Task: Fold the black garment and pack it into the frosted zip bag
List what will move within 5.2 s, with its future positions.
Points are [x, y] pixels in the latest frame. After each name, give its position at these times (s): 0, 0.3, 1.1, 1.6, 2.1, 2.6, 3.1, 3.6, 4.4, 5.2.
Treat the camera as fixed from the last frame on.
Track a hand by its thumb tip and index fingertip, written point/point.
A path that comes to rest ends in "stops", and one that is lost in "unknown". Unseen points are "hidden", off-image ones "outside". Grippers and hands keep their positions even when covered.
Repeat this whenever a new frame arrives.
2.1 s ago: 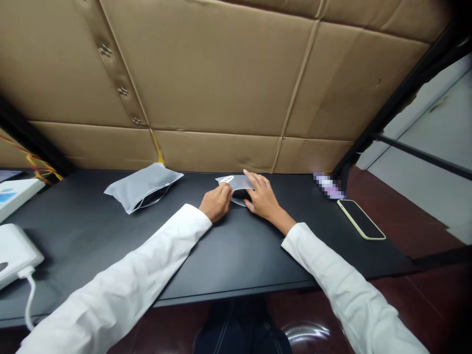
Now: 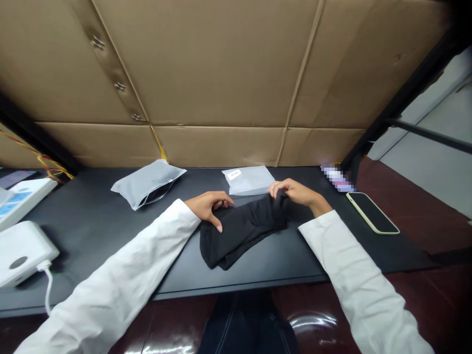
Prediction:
black garment: [242, 228] [241, 213] [238, 207] [240, 209] [237, 248] [239, 237] [241, 247] [244, 236] [237, 237] [239, 229]
left hand: [223, 231]/[234, 207] [212, 205]/[210, 194] [205, 220]/[203, 213] [208, 222]/[205, 218] [195, 219]/[202, 212] [202, 205]/[206, 194] [190, 290]/[226, 282] [207, 251]/[228, 227] [222, 226]/[238, 223] [222, 222]/[226, 221]
right hand: [276, 198]/[276, 202] [289, 190]/[288, 193] [276, 210]/[273, 207] [278, 219]/[272, 209] [279, 210]/[275, 210] [279, 203]/[276, 198] [288, 230]/[281, 221] [285, 200]/[296, 200] [270, 217]/[256, 214] [277, 203]/[255, 196]

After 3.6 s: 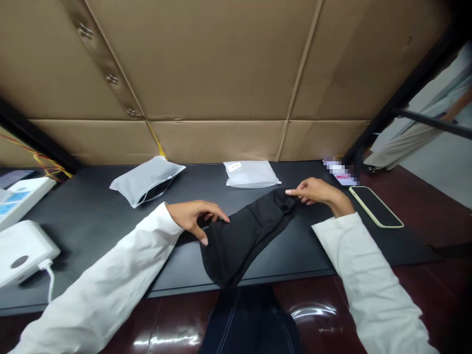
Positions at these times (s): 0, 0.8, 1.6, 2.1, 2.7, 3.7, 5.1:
black garment: [245, 232] [237, 234] [240, 225] [244, 234] [247, 217] [278, 175] hidden
left hand: [207, 248]/[228, 223] [222, 223]/[239, 219] [222, 219]/[226, 218] [225, 225]/[233, 228] [242, 209]/[240, 207] [235, 180]/[237, 181] [242, 199]/[260, 186]
right hand: [287, 196]/[297, 196] [271, 213]/[257, 210] [278, 199]/[256, 191] [267, 211]/[252, 218] [266, 194]/[253, 200] [279, 171]/[274, 172] unknown

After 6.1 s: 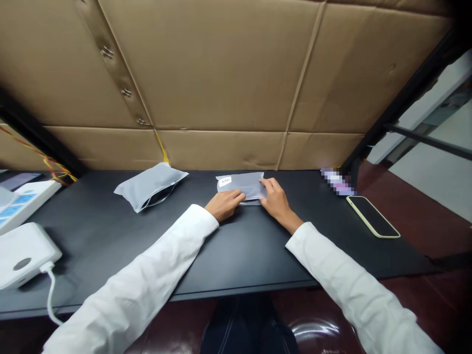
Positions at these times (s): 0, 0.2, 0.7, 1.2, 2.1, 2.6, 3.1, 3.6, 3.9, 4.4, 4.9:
frosted zip bag with white label: [242, 186] [240, 186] [236, 187] [237, 186] [260, 178] [250, 187] [248, 190] [254, 189] [253, 190] stops
left hand: [234, 199]/[241, 201] [226, 197]/[235, 196] [235, 201]/[238, 205] [248, 206]/[247, 206] [216, 181]/[216, 182] [235, 193]/[238, 193] [247, 203]/[245, 204] [248, 204]/[253, 200] [247, 202]/[247, 201] [248, 205]/[251, 202] [250, 204]/[247, 206]
right hand: [262, 195]/[257, 181] [255, 203]/[252, 188] [251, 206]/[246, 209] [252, 203]/[248, 206] [284, 181]/[286, 181] [267, 199]/[269, 197] [255, 199]/[250, 201] [259, 198]/[257, 201] [256, 200]/[256, 203] [256, 201]/[253, 203] [255, 201]/[254, 207]

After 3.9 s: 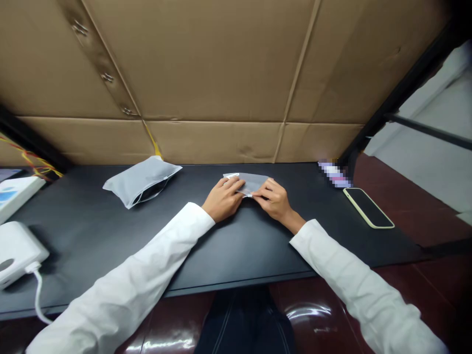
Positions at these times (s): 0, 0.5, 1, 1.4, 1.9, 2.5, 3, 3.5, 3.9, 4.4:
frosted zip bag with white label: [249, 184] [245, 184] [246, 184] [243, 182] [239, 183] [249, 177] [244, 179] [244, 179] [244, 178] [247, 182]
left hand: [243, 196]/[243, 195] [244, 198]/[247, 196] [245, 198]/[243, 200] [241, 195]/[240, 196] [245, 199]/[244, 201] [226, 185]/[225, 186] [219, 199]/[215, 178] [218, 197]/[214, 181] [218, 192]/[220, 192] [239, 208]/[238, 213]
right hand: [252, 194]/[252, 197] [252, 194]/[250, 197] [251, 195]/[250, 201] [253, 195]/[251, 196] [251, 196]/[248, 200] [264, 185]/[263, 188] [287, 184]/[286, 175] [286, 184]/[284, 177] [287, 181]/[284, 175] [245, 206]/[248, 211]

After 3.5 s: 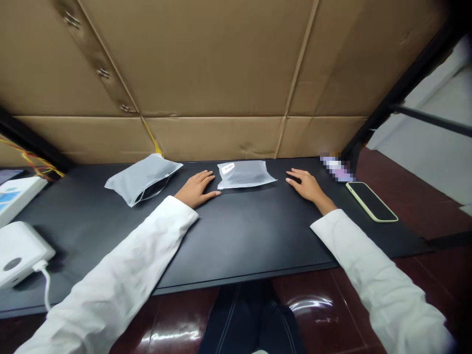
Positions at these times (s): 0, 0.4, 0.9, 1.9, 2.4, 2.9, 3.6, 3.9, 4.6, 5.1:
black garment: hidden hidden hidden hidden [247, 190] [241, 194] [249, 198] [260, 217] [245, 218] [239, 220]
left hand: [220, 193]/[216, 177] [220, 188]/[221, 188] [241, 204]/[240, 209] [230, 195]/[235, 199] [232, 194]/[232, 188] [240, 200]/[240, 185] [243, 208]/[244, 202] [256, 227]/[255, 220] [218, 198]/[231, 184] [214, 218]/[199, 212]
right hand: [288, 179]/[286, 173] [289, 176]/[286, 171] [247, 202]/[251, 207] [277, 176]/[278, 179] [272, 183]/[272, 184] [262, 195]/[261, 194] [264, 181]/[263, 181] [270, 175]/[271, 174] [263, 198]/[262, 190] [279, 200]/[275, 194]

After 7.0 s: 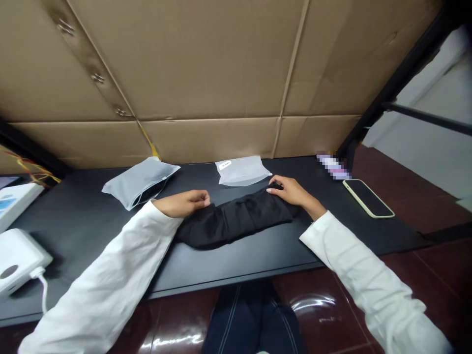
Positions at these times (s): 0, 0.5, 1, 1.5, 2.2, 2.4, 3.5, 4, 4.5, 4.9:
frosted zip bag with white label: [242, 171] [242, 171] [242, 171] [242, 171] [242, 171] [242, 171] [242, 171] [246, 169] [251, 170] [252, 172]
black garment: [237, 219] [247, 210] [251, 208] [247, 210] [252, 221] [252, 215] [249, 219] [248, 209] [246, 197] [239, 201]
left hand: [215, 205]/[206, 208] [217, 201]/[212, 204] [219, 204]/[211, 202] [212, 223]/[208, 206] [243, 218]/[248, 216] [244, 219]/[250, 220] [243, 204]/[238, 206] [233, 182]/[232, 176] [234, 185]/[236, 187] [233, 186]/[241, 174]
right hand: [268, 190]/[269, 187] [278, 182]/[284, 177] [286, 186]/[283, 173] [269, 185]/[264, 170] [276, 217]/[266, 209] [268, 209]/[271, 204] [250, 215]/[247, 196] [250, 212]/[243, 198] [258, 197]/[251, 191] [246, 195]/[232, 191]

